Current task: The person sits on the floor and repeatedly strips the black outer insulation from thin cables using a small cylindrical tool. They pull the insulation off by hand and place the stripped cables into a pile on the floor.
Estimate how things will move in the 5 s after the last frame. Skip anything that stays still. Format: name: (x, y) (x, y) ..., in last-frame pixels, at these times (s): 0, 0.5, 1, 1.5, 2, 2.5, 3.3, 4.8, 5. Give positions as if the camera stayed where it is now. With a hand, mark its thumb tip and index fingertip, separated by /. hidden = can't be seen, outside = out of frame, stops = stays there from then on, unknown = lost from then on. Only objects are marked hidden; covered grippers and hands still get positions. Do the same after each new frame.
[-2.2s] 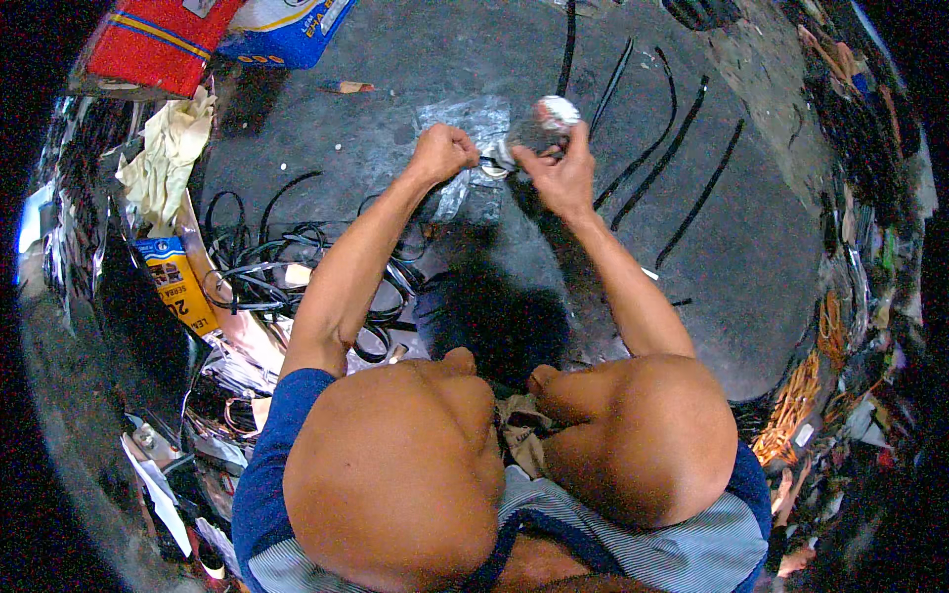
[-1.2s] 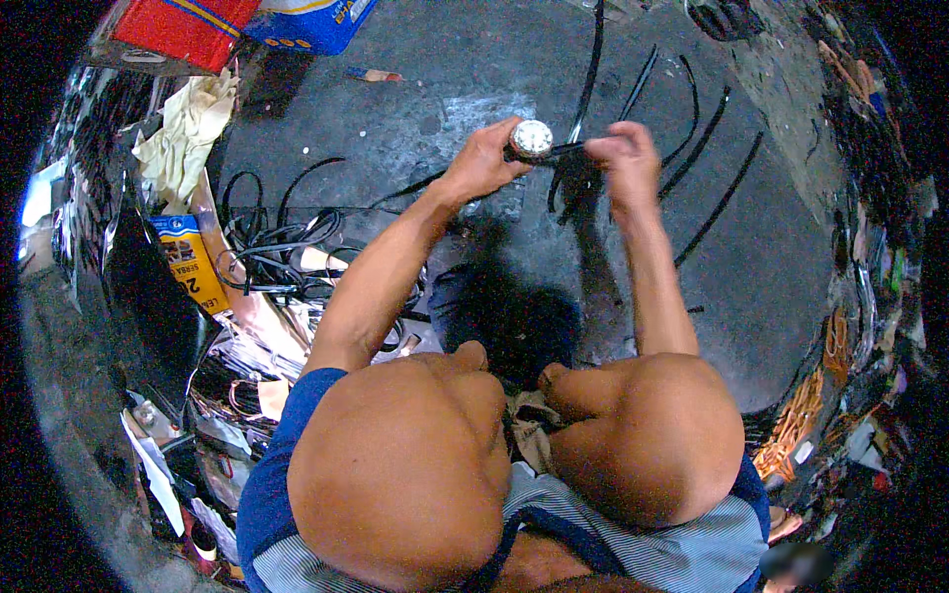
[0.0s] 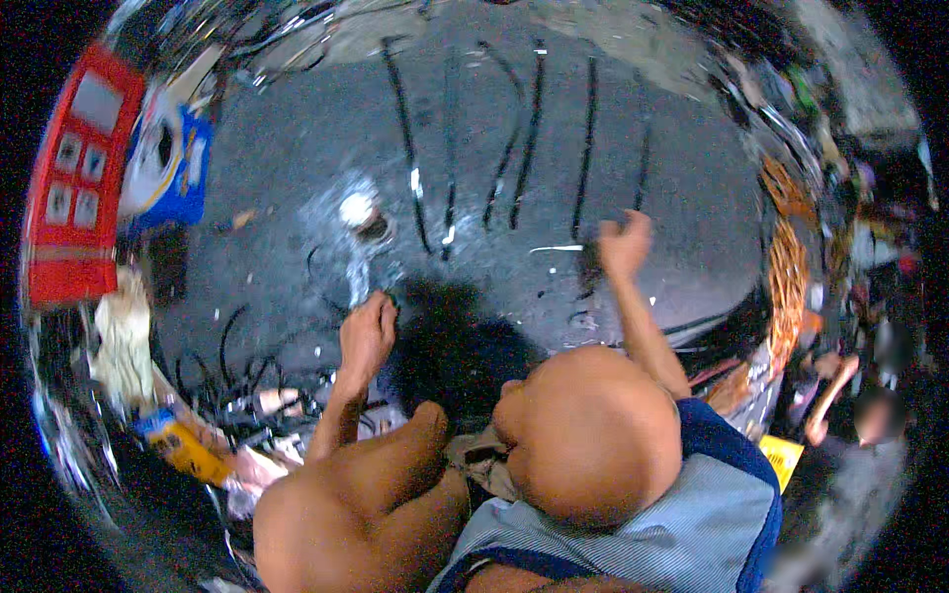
small cylindrical bottle tool with white top: (363, 216) (363, 216) (363, 216) (363, 216) (404, 169) (438, 182) (375, 216) (398, 198) (374, 222)
thin black strip: hidden (348, 276) (321, 337) (402, 285) (344, 241) (369, 241) (360, 303) hidden hidden
left hand: (395, 312)/(389, 311) (385, 323)/(382, 326) (242, 364)/(225, 363) (390, 299)/(392, 297) (345, 259)/(345, 240) (357, 264)/(364, 241) (383, 239)/(369, 198) (399, 229)/(378, 178) (307, 262)/(288, 235)
right hand: (612, 223)/(625, 217) (369, 313)/(369, 309) (400, 314)/(406, 309) (420, 280)/(426, 276) (395, 194)/(416, 158) (429, 194)/(459, 168) (391, 237)/(391, 196) (825, 163)/(817, 156) (743, 213)/(738, 213)

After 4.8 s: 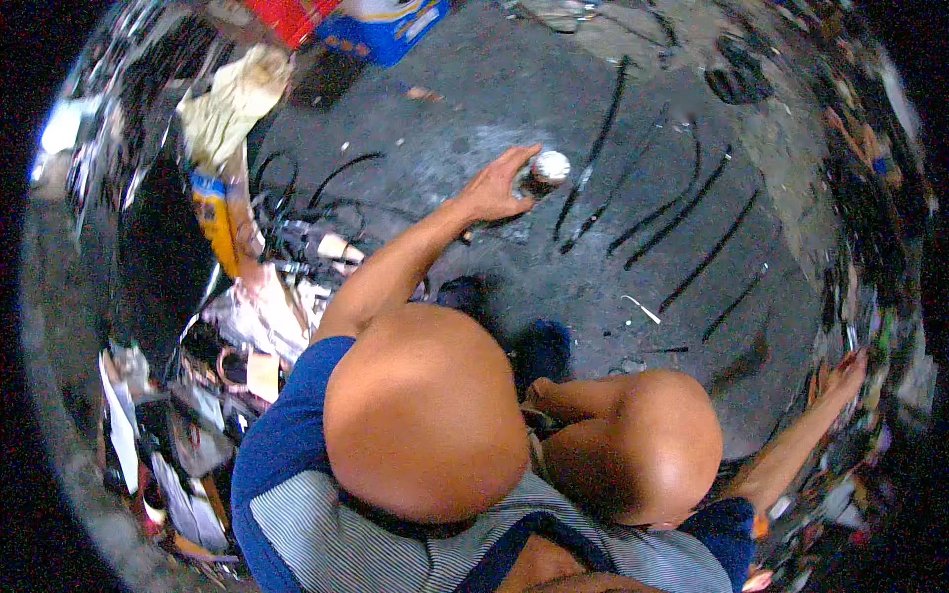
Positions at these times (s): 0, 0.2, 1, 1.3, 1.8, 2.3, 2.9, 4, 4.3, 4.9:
small cylindrical bottle tool with white top: (544, 173) (510, 179) (568, 171) (594, 173) (608, 182) (530, 175) stops
thin black strip: hidden hidden (506, 177) (513, 185) (519, 189) (502, 175) (563, 188) (575, 132) (579, 112) (579, 112)
thin black strip: hidden hidden hidden hidden hidden hidden hidden (464, 155) (470, 157) (466, 232)
left hand: (529, 197)/(539, 148) (432, 173)/(433, 140) (493, 191)/(490, 184) (508, 201)/(508, 184) (496, 189)/(501, 184) (502, 183)/(504, 171) (525, 200)/(524, 163) (454, 197)/(450, 188) (442, 165)/(443, 150) (457, 256)/(470, 223)
right hand: (861, 356)/(859, 347) (777, 360)/(772, 359) (552, 178)/(584, 164) (579, 174)/(617, 165) (592, 187)/(626, 185) (518, 194)/(548, 163) (548, 194)/(557, 186) unknown

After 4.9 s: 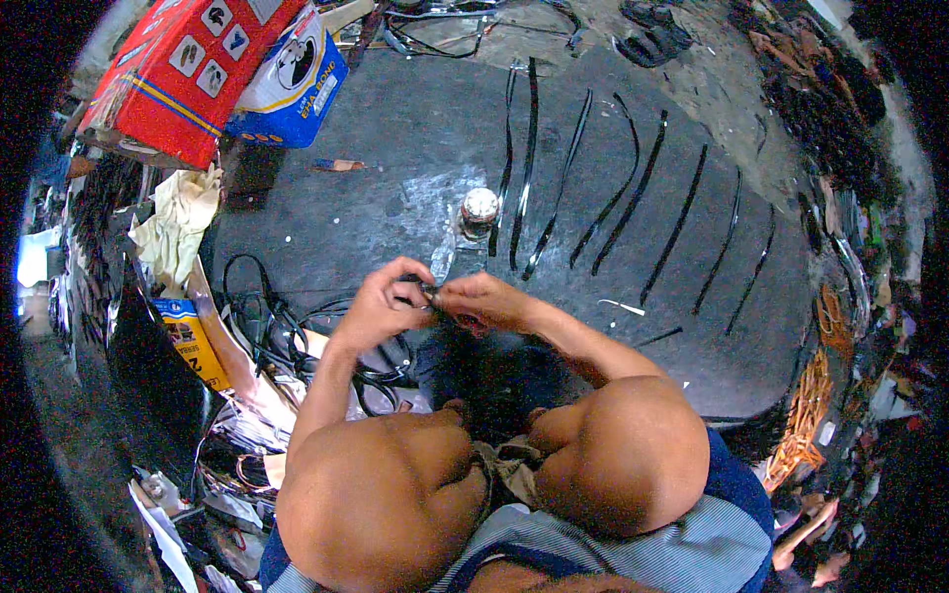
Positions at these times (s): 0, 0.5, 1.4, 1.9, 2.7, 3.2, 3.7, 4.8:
small cylindrical bottle tool with white top: (477, 213) (477, 213) (479, 199) (524, 193) (473, 217) stops
thin black strip: (427, 291) (418, 306) (437, 249) (476, 226) (497, 218) (512, 200) (632, 161) (653, 212)
left hand: (423, 317)/(428, 281) (350, 319)/(347, 287) (443, 242)/(451, 225) (460, 223)/(459, 222) (477, 234)/(470, 200) (472, 233)/(471, 204) (482, 237)/(477, 192) (407, 229)/(400, 229)
right hand: (441, 301)/(440, 316) (469, 309)/(477, 310) (470, 211)/(506, 181) (509, 205)/(541, 184) (495, 225)/(503, 210) (509, 196)/(522, 180) (806, 49)/(802, 47) (490, 253)/(509, 203)

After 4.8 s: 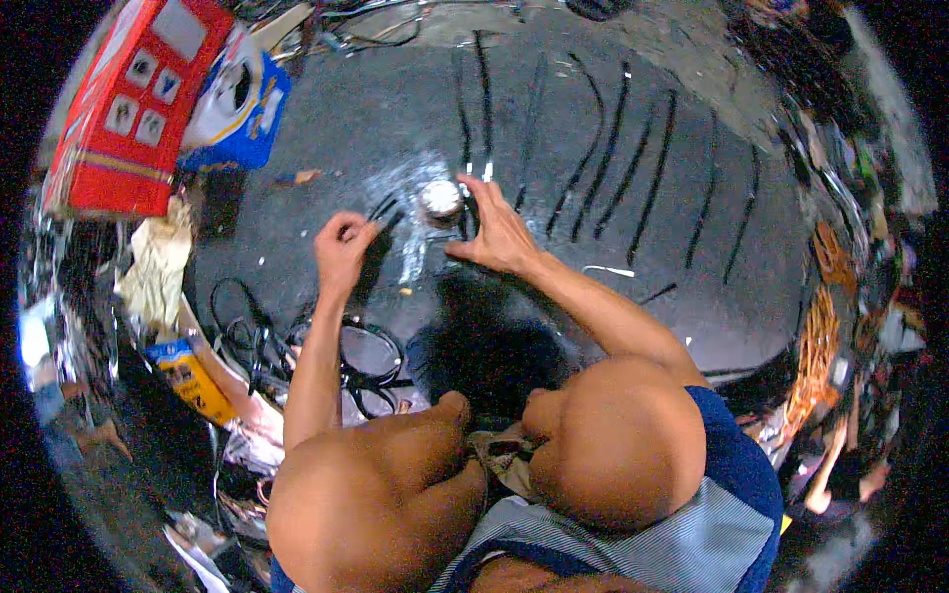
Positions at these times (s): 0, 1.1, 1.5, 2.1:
small cylindrical bottle tool with white top: (440, 203) (480, 172) (438, 199) (453, 192)
thin black strip: (378, 212) (442, 212) (351, 285) (358, 269)
left hand: (372, 229)/(366, 231) (428, 213)/(425, 212) (440, 218)/(432, 184) (455, 216)/(444, 179)
right hand: (460, 238)/(470, 183) (470, 191)/(500, 161) (448, 223)/(455, 179) (494, 188)/(505, 168)

